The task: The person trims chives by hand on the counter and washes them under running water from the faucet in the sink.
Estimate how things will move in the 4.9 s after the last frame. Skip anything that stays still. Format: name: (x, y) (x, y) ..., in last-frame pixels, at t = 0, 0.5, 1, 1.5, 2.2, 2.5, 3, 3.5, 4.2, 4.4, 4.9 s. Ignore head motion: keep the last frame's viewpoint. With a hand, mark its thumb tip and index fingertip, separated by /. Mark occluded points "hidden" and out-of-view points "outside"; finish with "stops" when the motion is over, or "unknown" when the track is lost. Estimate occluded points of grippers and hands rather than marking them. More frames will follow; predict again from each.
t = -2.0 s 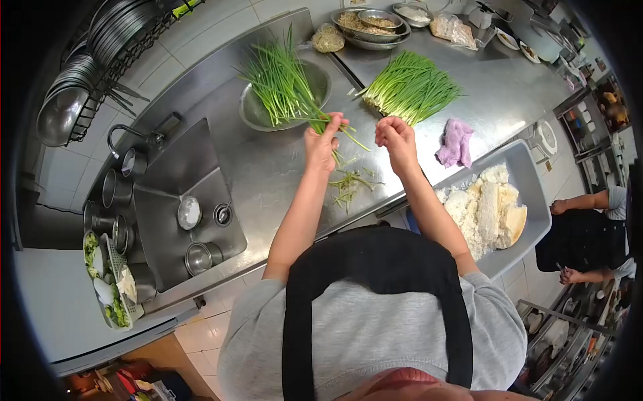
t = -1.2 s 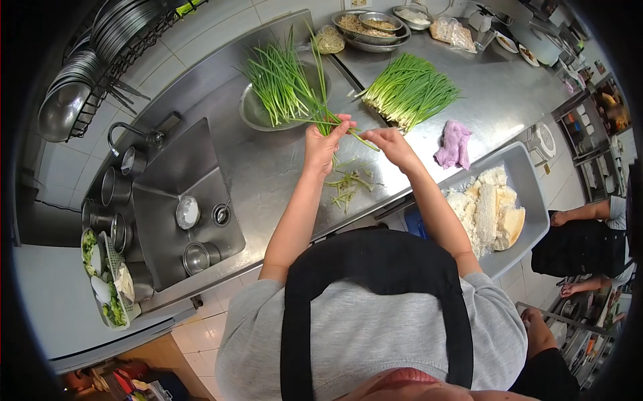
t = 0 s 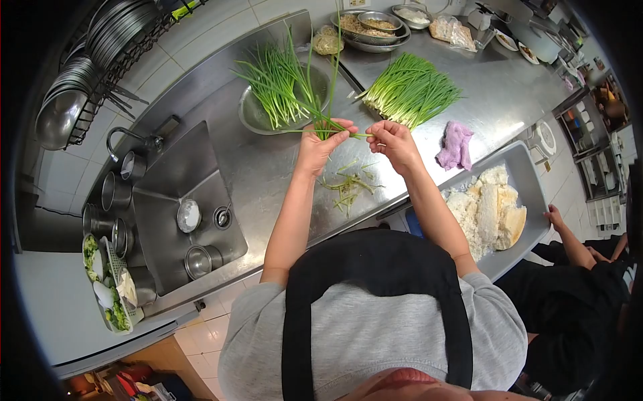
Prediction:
small bunch of chives: (320, 119) (314, 119) (303, 122) (318, 130) (281, 127) (295, 135) (316, 114) (299, 122) (299, 125) (302, 124) (284, 131)
single chive stalk: hidden hidden hidden hidden (432, 107) (440, 102) (352, 103) (346, 119) (320, 127) (322, 129) (309, 129)
left hand: (349, 134)/(350, 124) (342, 128)/(341, 120) (326, 129)/(327, 122) (347, 143)/(344, 135) (309, 135)/(319, 135) (324, 129)/(333, 127) (351, 125)/(347, 125) (332, 129)/(332, 130) (331, 129)/(330, 130) (334, 131)/(332, 132) (304, 124)/(305, 125)
right hand: (372, 130)/(369, 134) (399, 125)/(396, 129) (364, 163)/(360, 159) (348, 153)/(348, 155) (413, 122)/(419, 129) (422, 119)/(423, 120) (363, 136)/(364, 135) (350, 134)/(351, 137) (343, 138)/(342, 137) (348, 133)/(350, 134) (379, 120)/(379, 123)

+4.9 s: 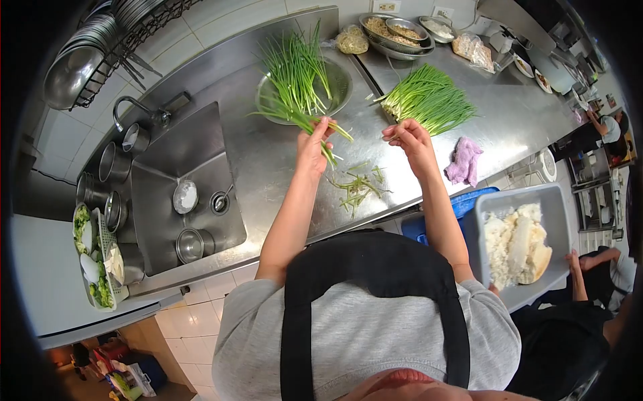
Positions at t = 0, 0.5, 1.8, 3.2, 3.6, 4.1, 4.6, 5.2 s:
small bunch of chives: (303, 122) (329, 113) (311, 121) (321, 115) (344, 107) (329, 112) (278, 116) (313, 119)
single chive stalk: hidden hidden hidden (446, 122) (377, 110) (345, 111) (309, 117) (332, 137)
left hand: (326, 118)/(325, 120) (357, 121)/(360, 118) (340, 120)/(340, 120) (348, 125)/(351, 123) (369, 124)/(368, 118) (355, 127)/(353, 125) (301, 112)/(300, 109) (335, 125)/(339, 124)
right hand: (402, 126)/(401, 129) (377, 138)/(378, 143) (367, 142)/(368, 137) (431, 127)/(431, 130) (374, 145)/(371, 146) (363, 136)/(364, 139) (380, 164)/(387, 165) (353, 156)/(354, 156)

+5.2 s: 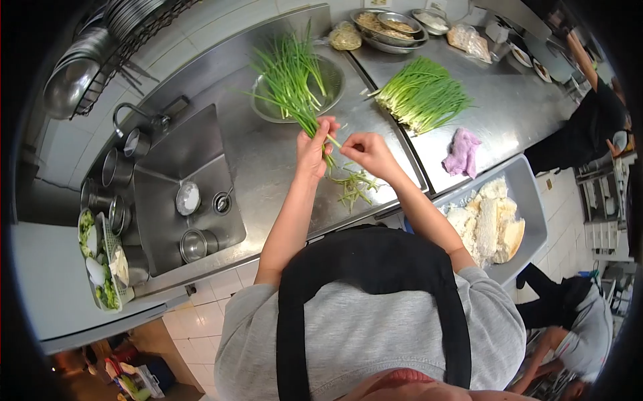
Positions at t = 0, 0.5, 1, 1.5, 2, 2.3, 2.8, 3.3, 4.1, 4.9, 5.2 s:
small bunch of chives: (303, 116) (284, 129) (298, 126) (338, 108) (321, 114) (289, 118) (324, 112) (322, 114) (297, 117) (333, 102) (294, 109)
single chive stalk: hidden (449, 117) (447, 120) (358, 113) (337, 124) (314, 123) (341, 135) (343, 137) hidden hidden hidden
single chive stalk: hidden hidden hidden hidden hidden hidden hidden hidden (425, 108) (354, 110) (324, 119)
left hand: (325, 121)/(330, 119) (301, 134)/(315, 140) (322, 133)/(324, 134) (364, 131)/(361, 126) (347, 130)/(343, 125) (315, 120)/(312, 118) (346, 125)/(344, 125) (344, 126)/(343, 127) (319, 124)/(320, 121) (364, 124)/(360, 123) (322, 112)/(317, 114)
right hand: (345, 150)/(346, 150) (434, 125)/(441, 131) (442, 124)/(440, 129) (369, 130)/(371, 133) (361, 137)/(363, 136) (397, 124)/(399, 124) (368, 153)/(366, 153) (364, 149)/(365, 153) (411, 113)/(415, 119) (366, 137)/(367, 138) (360, 154)/(361, 157)

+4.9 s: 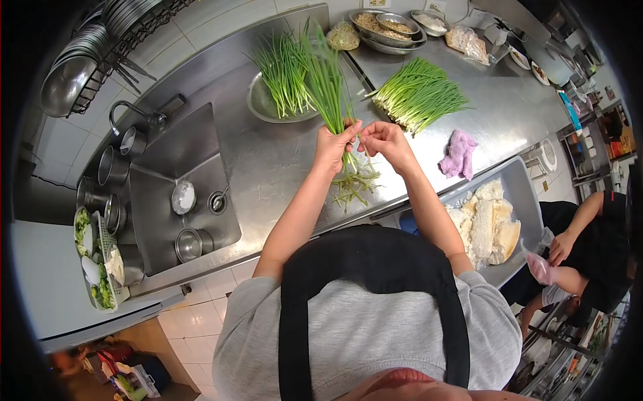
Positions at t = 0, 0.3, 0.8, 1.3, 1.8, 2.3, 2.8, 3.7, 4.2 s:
small bunch of chives: (330, 102) (291, 109) (289, 108) (272, 117) (273, 126) (253, 179) (171, 191) (128, 161) (131, 147)
single chive stalk: (351, 110) (320, 119) (320, 121) hidden hidden hidden hidden hidden hidden
metal faucet handle: (172, 105) (172, 105) (172, 105) (172, 105) (172, 105) (172, 105) (172, 105) (164, 106) (148, 116)
left hand: (361, 124)/(357, 124) (319, 112)/(314, 115) (315, 116)/(319, 114) (291, 119)/(296, 116) (300, 149)/(305, 152) (280, 197)/(281, 201) (183, 192)/(191, 190) (136, 155)/(138, 152) (138, 140)/(141, 138)
right hand: (363, 138)/(364, 139) (357, 155)/(357, 158) (349, 146)/(350, 147) (348, 164)/(349, 159) (319, 152)/(320, 139) (269, 165)/(268, 162) (319, 148)/(318, 130) (158, 112)/(159, 108) (152, 128)/(155, 123)

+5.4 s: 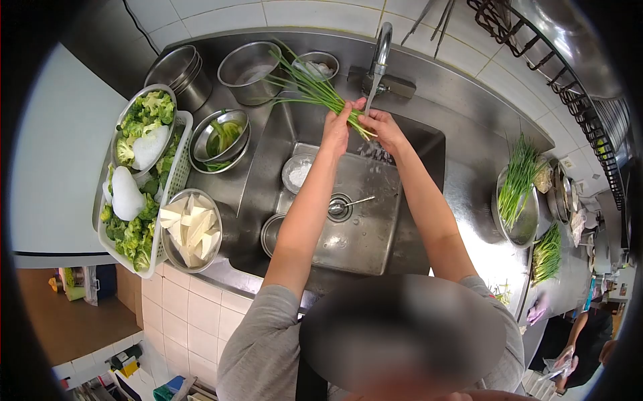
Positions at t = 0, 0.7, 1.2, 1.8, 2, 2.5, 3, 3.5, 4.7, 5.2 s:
small bunch of chives: (330, 98) (323, 102) (326, 102) (324, 103) (323, 103) (314, 102) (314, 102) (307, 102) (465, 215) (531, 200)
left hand: (349, 102)/(353, 103) (346, 106)/(353, 106) (345, 103)/(350, 103) (349, 108)/(350, 109) (349, 108)/(349, 107) (336, 105)/(336, 103) (337, 105)/(339, 104) (329, 105)/(330, 103) (473, 227)/(470, 222) (542, 216)/(527, 195)
right hand: (359, 117)/(357, 118) (359, 118)/(360, 112) (406, 133)/(406, 130) (367, 128)/(368, 125) (366, 128)/(366, 127) (362, 123)/(362, 125) (360, 123)/(357, 125) (380, 101)/(385, 102) (472, 272)/(469, 268) (514, 308)/(513, 305)

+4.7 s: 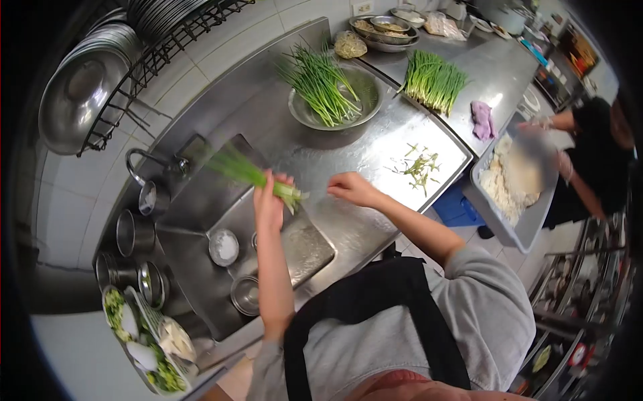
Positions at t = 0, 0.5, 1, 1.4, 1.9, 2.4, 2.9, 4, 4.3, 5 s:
small bunch of chives: (256, 177) (328, 80) hidden hidden hidden hidden hidden hidden hidden hidden
round metal colander bowl: (335, 96) (335, 96) (335, 96) (335, 96) (335, 96) (302, 108) (296, 113) stops
heap of washed chives: (320, 85) (320, 85) (321, 86) (324, 85) (322, 87) (292, 99) (287, 103) stops
single chive stalk: hidden hidden hidden hidden hidden hidden (451, 96) (309, 187) (309, 187) (310, 199)
left hand: (269, 175)/(273, 172) (350, 75)/(327, 80) (319, 90)/(310, 95) (318, 93)/(301, 89) (317, 120)/(294, 128) (296, 138)/(279, 132) (288, 189)/(279, 184) (324, 193)/(322, 195) (328, 193)/(327, 196) (312, 194)/(311, 192)
right hand: (330, 191)/(330, 189) (431, 157)/(429, 156) (338, 85)/(342, 82) (350, 89)/(346, 86) (343, 92)/(344, 90) (401, 133)/(409, 131) (450, 102)/(455, 106) (337, 192)/(337, 194) (337, 196)/(340, 197) (330, 185)/(332, 187)

